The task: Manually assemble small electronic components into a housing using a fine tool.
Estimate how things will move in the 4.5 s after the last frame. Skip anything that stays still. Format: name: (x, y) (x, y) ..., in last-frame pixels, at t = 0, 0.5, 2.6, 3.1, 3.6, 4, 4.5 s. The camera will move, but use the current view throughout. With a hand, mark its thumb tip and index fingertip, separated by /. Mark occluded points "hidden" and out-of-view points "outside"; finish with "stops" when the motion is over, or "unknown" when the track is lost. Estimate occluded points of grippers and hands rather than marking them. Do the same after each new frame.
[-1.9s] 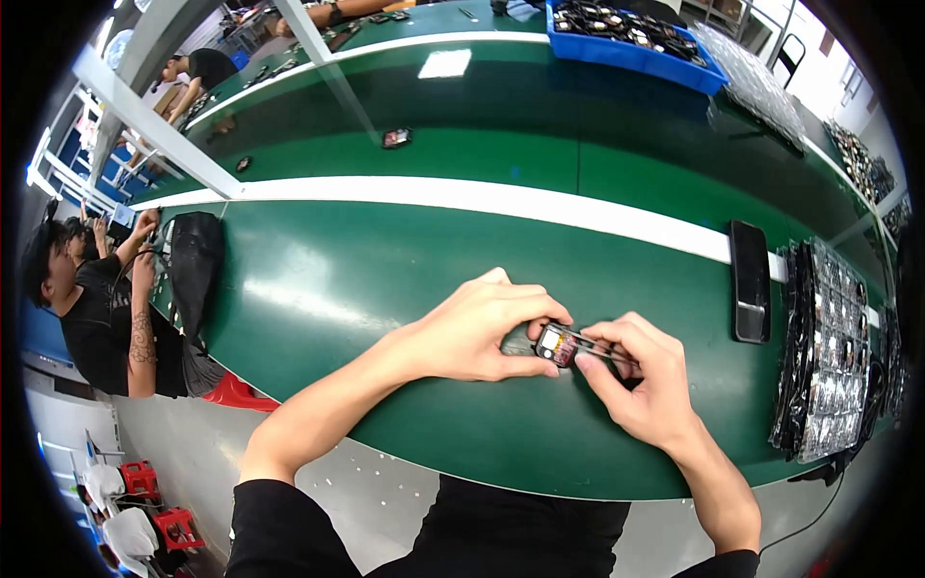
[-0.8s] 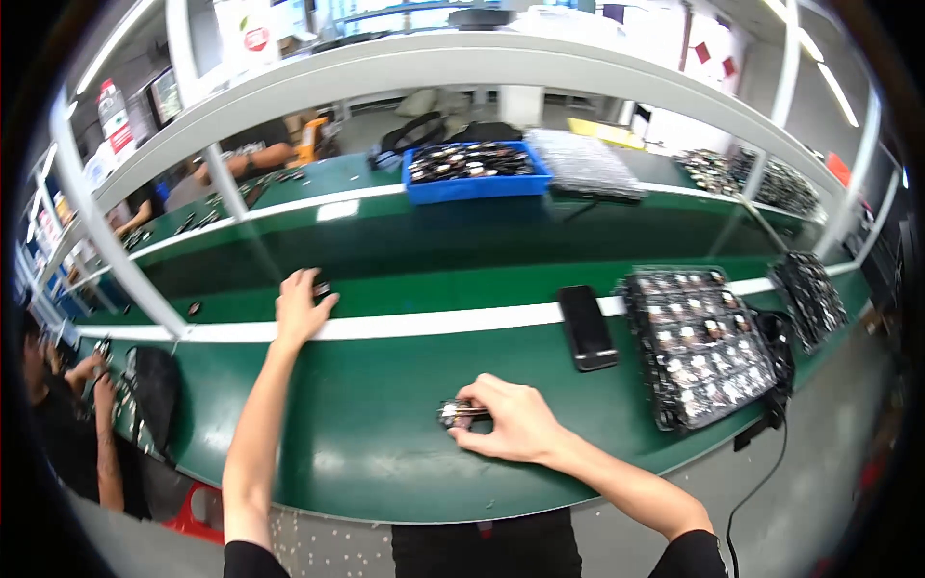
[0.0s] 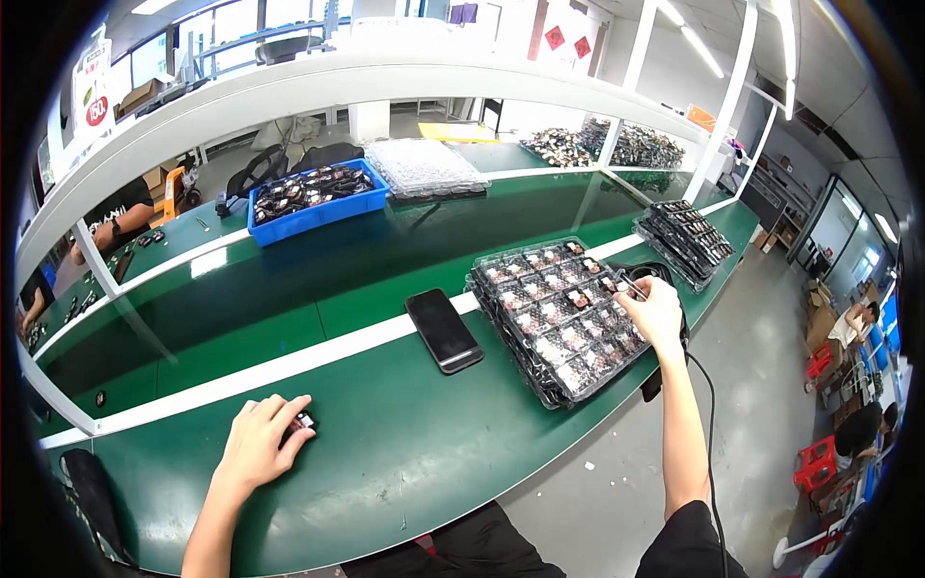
metal tweezers: (633, 286) (560, 297) (344, 431) stops
black watch housing with red circuit board: (302, 422) (304, 433) (303, 434) (301, 433) (302, 435) stops
left hand: (309, 436)/(305, 405) (331, 449)/(321, 417) (319, 466)/(312, 425) (317, 465)/(309, 427) (317, 463)/(309, 428) (312, 467)/(306, 429) (314, 471)/(312, 435)
right hand: (617, 298)/(635, 292) (552, 305)/(545, 298) (343, 434)/(337, 430) (345, 434)/(339, 430) (344, 436)/(329, 425) (339, 437)/(328, 427) (345, 436)/(339, 434)

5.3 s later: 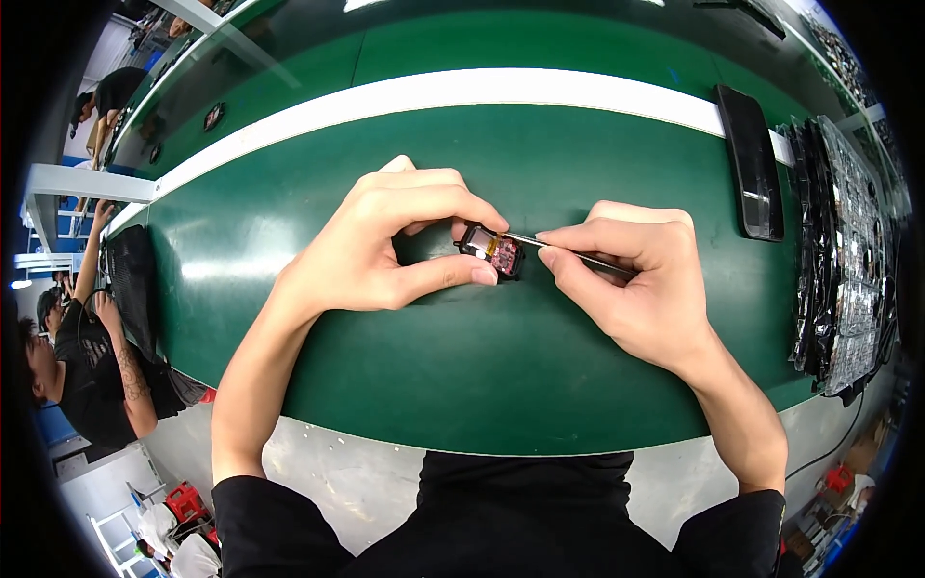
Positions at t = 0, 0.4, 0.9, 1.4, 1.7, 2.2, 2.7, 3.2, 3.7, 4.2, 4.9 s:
metal tweezers: (567, 253) (565, 257) (590, 228) (549, 242) (562, 254) (757, 314) (878, 327) (895, 293) (577, 222) (575, 238) (561, 251)
black watch housing with red circuit board: (491, 251) (488, 251) (494, 245) (508, 243) (527, 255) (720, 288) (872, 328) (888, 271) hidden hidden hidden
black watch housing with red circuit board: (214, 116) (214, 116) (214, 116) (214, 116) (214, 116) (214, 116) (310, 166) (498, 276) (441, 328) (442, 232) (468, 230)
left hand: (478, 287)/(496, 230) (478, 286)/(496, 228) (482, 284)/(500, 219) (478, 279)/(524, 189) (474, 247)/(505, 187) (267, 103)/(245, 81) (264, 92)/(255, 78) (448, 256)/(486, 196) (488, 278)/(504, 191) (480, 282)/(504, 212) (478, 289)/(497, 212)
right hand: (557, 255)/(543, 239) (555, 256)/(540, 239) (581, 229)/(576, 210) (519, 279)/(530, 218) (527, 281)/(539, 229) (707, 327)/(765, 275) (869, 326)/(877, 333) (891, 303)/(889, 289) (570, 228)/(556, 210) (561, 239)/(557, 228) (555, 253)/(549, 246)

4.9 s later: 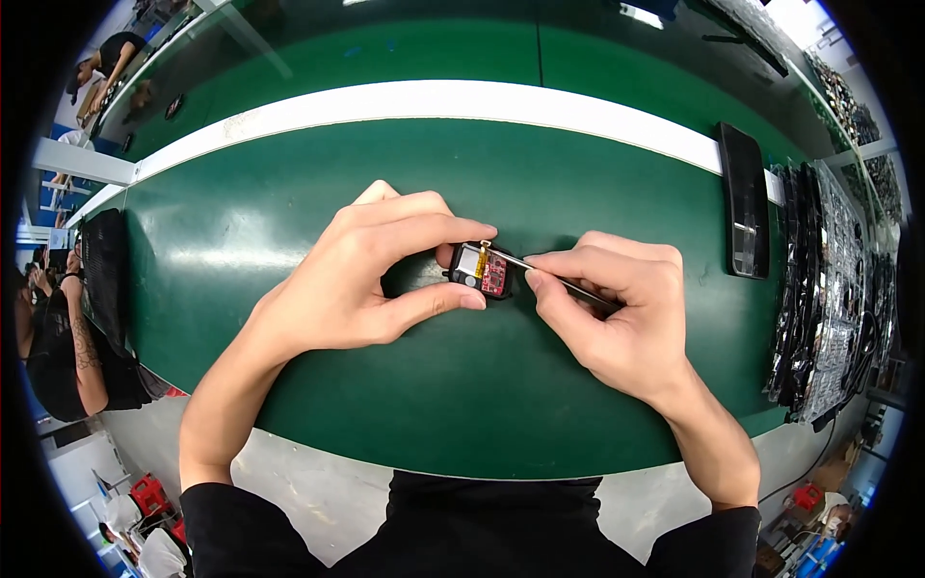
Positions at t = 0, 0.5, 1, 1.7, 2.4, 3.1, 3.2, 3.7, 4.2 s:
metal tweezers: (552, 279) (549, 274) (548, 271) (550, 277) (549, 283) (544, 289) (545, 290) (575, 245) (525, 276)
black watch housing with red circuit board: (480, 270) (480, 269) (481, 265) (483, 264) (468, 278) (474, 283) (475, 282) (482, 274) (475, 324)
left hand: (462, 311)/(489, 233) (464, 302)/(482, 236) (455, 301)/(486, 231) (459, 296)/(481, 234) (445, 306)/(478, 244) (455, 312)/(474, 258) (455, 314)/(474, 259) (464, 309)/(488, 246) (452, 302)/(510, 228)
right hand: (545, 280)/(541, 272) (548, 273)/(540, 269) (545, 272)/(538, 268) (542, 276)/(537, 259) (543, 283)/(534, 273) (539, 290)/(531, 283) (540, 292)/(532, 285) (565, 251)/(559, 224) (498, 316)/(506, 252)

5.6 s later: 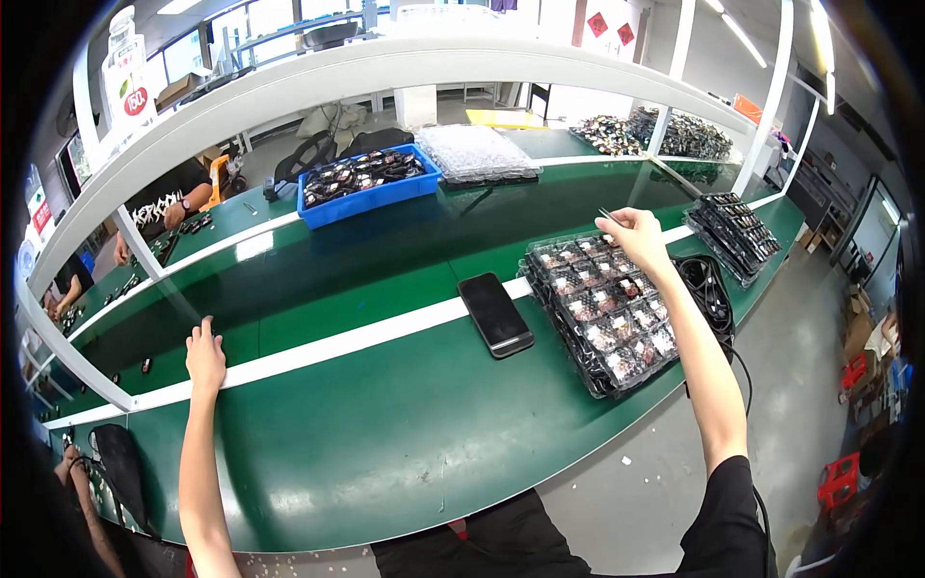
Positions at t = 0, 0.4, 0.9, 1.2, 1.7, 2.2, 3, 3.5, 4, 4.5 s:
metal tweezers: (613, 218) (440, 344) (405, 378) (405, 389) (412, 412) stops
black watch housing with red circuit board: hidden (349, 391) (357, 408) (358, 408) (359, 411) (355, 411) (356, 409) (354, 408) (356, 414) (355, 417)
left hand: (217, 339)/(208, 320) (365, 403)/(369, 366) (380, 441)/(374, 387) (375, 440)/(370, 398) (377, 443)/(376, 405) (378, 442)/(377, 402) (378, 439)/(376, 399) (377, 437)/(370, 404) (369, 444)/(374, 409) (370, 445)/(375, 412)
right hand: (595, 223)/(606, 222) (426, 357)/(424, 351) (403, 384)/(394, 381) (404, 394)/(396, 386) (406, 414)/(399, 409) (406, 412)/(400, 408) (403, 410)/(395, 405) (403, 413)/(393, 402) (404, 414)/(395, 409) (405, 416)/(399, 411)

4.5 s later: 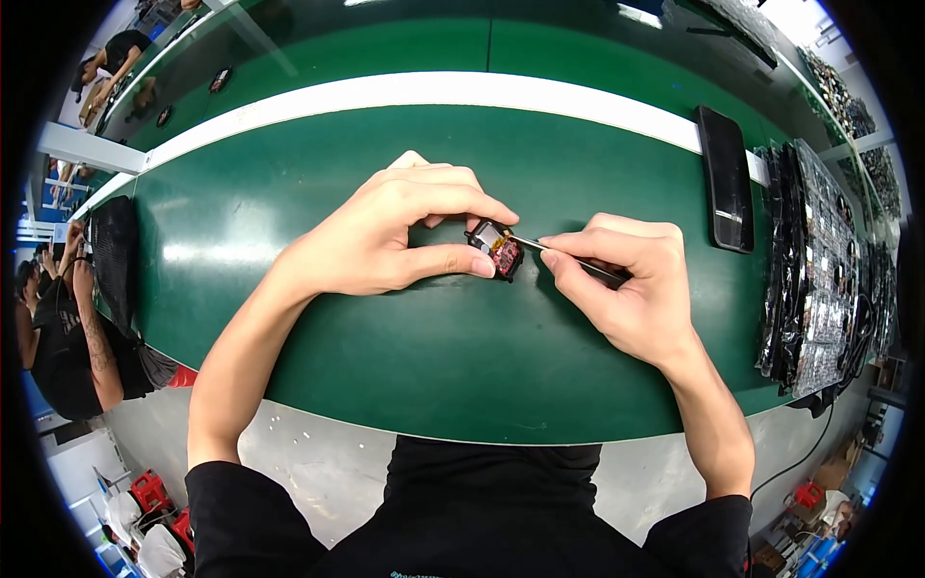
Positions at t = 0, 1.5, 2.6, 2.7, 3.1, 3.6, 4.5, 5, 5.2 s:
metal tweezers: (567, 257) (567, 264) (570, 256) (603, 267) (858, 225) (853, 221) (580, 225) (565, 247) (562, 245)
black watch housing with red circuit board: (496, 249) (496, 251) (540, 267) (568, 276) (846, 223) hidden hidden hidden hidden
black watch housing with red circuit board: (220, 79) (220, 79) (220, 79) (220, 79) (220, 79) (252, 49) (500, 242) stops
left hand: (475, 279)/(507, 226) (487, 284)/(500, 237) (453, 201)/(474, 160) (391, 140)/(398, 109) (282, 77)/(276, 43) (287, 76)/(289, 44) (483, 278)/(504, 217) (478, 275)/(497, 213) (477, 273)/(496, 212)
right hand: (558, 258)/(552, 245) (556, 264)/(551, 251) (540, 296)/(559, 245) (567, 314)/(600, 258) (844, 218)/(848, 226) (845, 208)/(842, 212) (564, 226)/(557, 211) (556, 248)/(552, 241) (555, 247)/(550, 240)

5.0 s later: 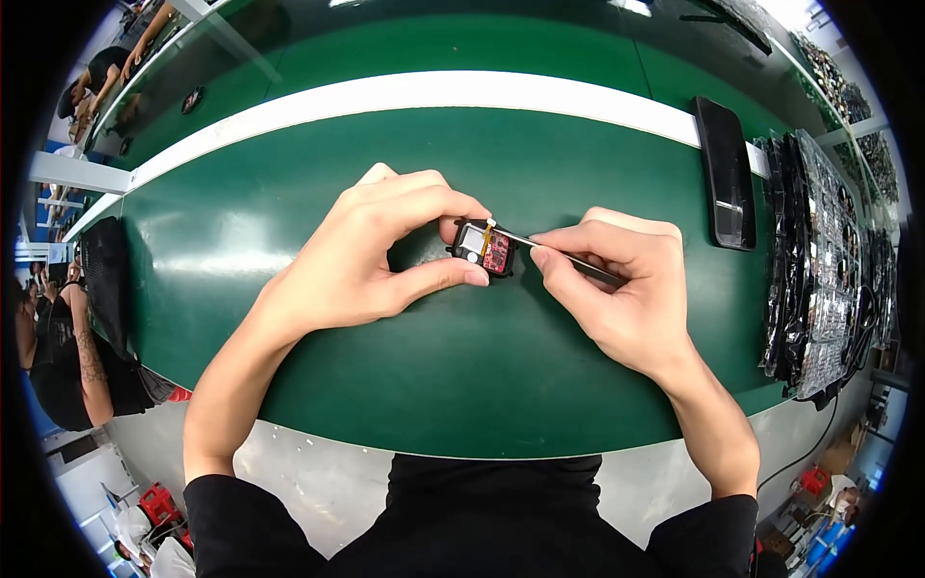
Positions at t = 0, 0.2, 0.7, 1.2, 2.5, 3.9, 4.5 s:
black watch housing with red circuit board: (484, 249) (484, 247) (483, 241) (474, 255) (466, 269) stops
left hand: (466, 287)/(483, 221) (465, 285)/(482, 219) (466, 279)/(480, 213) (449, 291)/(472, 222) (450, 297)/(472, 244) stops
right hand: (548, 256)/(542, 249) (546, 255)/(540, 248) (543, 261)/(537, 234) (541, 258)/(534, 242) (540, 268)/(534, 261) stops

